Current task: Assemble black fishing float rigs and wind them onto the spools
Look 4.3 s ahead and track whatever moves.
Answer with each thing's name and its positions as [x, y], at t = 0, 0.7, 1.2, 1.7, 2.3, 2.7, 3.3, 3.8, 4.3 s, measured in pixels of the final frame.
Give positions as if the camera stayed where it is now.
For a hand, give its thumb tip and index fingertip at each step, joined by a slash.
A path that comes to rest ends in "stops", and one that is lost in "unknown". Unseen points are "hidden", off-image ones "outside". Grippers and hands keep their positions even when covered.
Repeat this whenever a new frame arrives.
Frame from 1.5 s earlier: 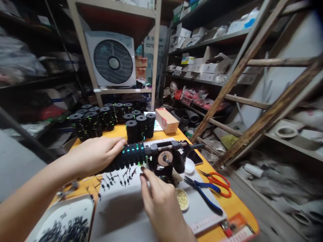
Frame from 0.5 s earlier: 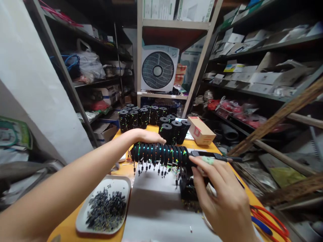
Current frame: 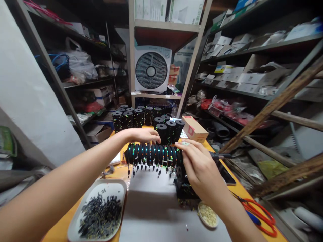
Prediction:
left hand: [163, 138]/[161, 142] [166, 162]/[165, 166] [134, 161]/[144, 144] [134, 170]/[150, 140] [133, 182]/[145, 141] [133, 171]/[142, 138] [138, 166]/[153, 145] [139, 161]/[154, 147] [144, 162]/[154, 148]
right hand: [185, 154]/[174, 146] [185, 154]/[175, 146] [183, 149]/[174, 146] [179, 144]/[172, 144] [177, 141]/[172, 144] [180, 144]/[174, 142] [179, 140]/[173, 140] [212, 177]/[203, 166] [192, 230]/[188, 230]

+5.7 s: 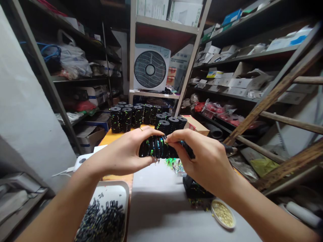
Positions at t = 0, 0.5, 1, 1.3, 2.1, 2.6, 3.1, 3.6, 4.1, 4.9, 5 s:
black ribbed foam spool with fishing rigs: [166, 147] [165, 147] [164, 147] [164, 148] [167, 147] [166, 147] [166, 148] [166, 147] [171, 146] stops
left hand: [154, 158]/[165, 137] [155, 157]/[165, 136] [152, 157]/[163, 134] [151, 157]/[164, 136] [153, 157]/[165, 136] [151, 168]/[165, 134] [143, 167]/[161, 129] [145, 158]/[166, 135] [165, 170]/[180, 137] [181, 155]/[181, 134] [181, 155]/[182, 135]
right hand: [176, 143]/[170, 145] [177, 141]/[171, 141] [179, 143]/[167, 146] [177, 146]/[168, 152] [175, 172]/[161, 157] [203, 211]/[205, 216] [198, 209]/[195, 210] [199, 207]/[194, 210] [217, 204]/[211, 202] [204, 150]/[200, 150] [202, 149]/[197, 149]

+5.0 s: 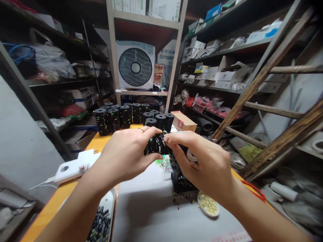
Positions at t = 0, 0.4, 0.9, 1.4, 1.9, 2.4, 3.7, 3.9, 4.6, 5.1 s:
left hand: [159, 152]/[160, 132] [155, 155]/[158, 130] [155, 153]/[159, 135] [152, 151]/[157, 137] [153, 152]/[158, 136] [152, 152]/[156, 139] [163, 152]/[170, 135] [163, 151]/[167, 136] stops
right hand: [175, 145]/[168, 145] [175, 146]/[166, 147] [174, 156]/[164, 156] [166, 164]/[159, 166] [164, 148]/[166, 151] [164, 147]/[164, 151] [187, 198]/[182, 201] [197, 188]/[191, 191] [183, 152]/[175, 147] [185, 154]/[175, 152]

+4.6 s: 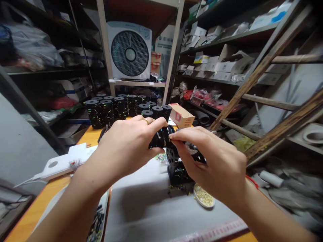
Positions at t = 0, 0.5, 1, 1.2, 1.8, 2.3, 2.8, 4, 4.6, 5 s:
left hand: [159, 146]/[163, 127] [158, 146]/[163, 127] [156, 144]/[165, 126] [157, 143]/[168, 124] [157, 145]/[165, 128] [158, 144]/[165, 128] [159, 146]/[164, 124] [150, 148]/[158, 129] stops
right hand: [181, 146]/[172, 140] [183, 147]/[171, 145] [178, 154]/[168, 154] [173, 157]/[165, 159] [171, 142]/[177, 144] [170, 143]/[177, 146] [180, 186]/[177, 191] [175, 150]/[179, 148] [176, 151]/[170, 160] [174, 154]/[175, 167]

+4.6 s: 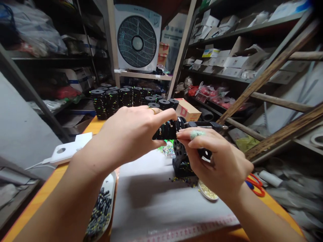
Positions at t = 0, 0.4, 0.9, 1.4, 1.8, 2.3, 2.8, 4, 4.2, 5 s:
left hand: [161, 138]/[172, 118] [160, 138]/[174, 120] [160, 136]/[174, 120] [158, 135]/[177, 118] [160, 137]/[177, 116] [163, 140]/[173, 116] [162, 141]/[170, 109] [157, 142]/[160, 119] [156, 142]/[156, 118] [155, 138]/[159, 119]
right hand: [190, 143]/[186, 150] [185, 145]/[188, 158] [180, 147]/[187, 159] [182, 145]/[184, 144] [177, 139]/[184, 142] [184, 148]/[193, 151] [174, 180]/[170, 179] [173, 126]/[167, 127] [174, 128]/[167, 129] [171, 137]/[162, 134]

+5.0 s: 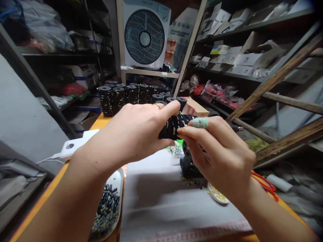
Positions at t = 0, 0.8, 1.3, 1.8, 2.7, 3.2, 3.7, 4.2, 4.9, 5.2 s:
left hand: [168, 137]/[173, 117] [170, 142]/[175, 113] [161, 142]/[172, 114] [165, 143]/[174, 116] [164, 142]/[171, 118] [163, 140]/[170, 117] [164, 140]/[170, 118] [164, 141]/[170, 118] [164, 144]/[166, 116] [164, 143]/[164, 115]
right hand: [187, 137]/[177, 133] [195, 186]/[191, 188] [201, 184]/[195, 185] [195, 140]/[200, 142] [186, 139]/[186, 148] [179, 144]/[176, 153] [185, 147]/[172, 139] [184, 158]/[180, 141] [194, 185]/[190, 187] [189, 191]/[183, 196]

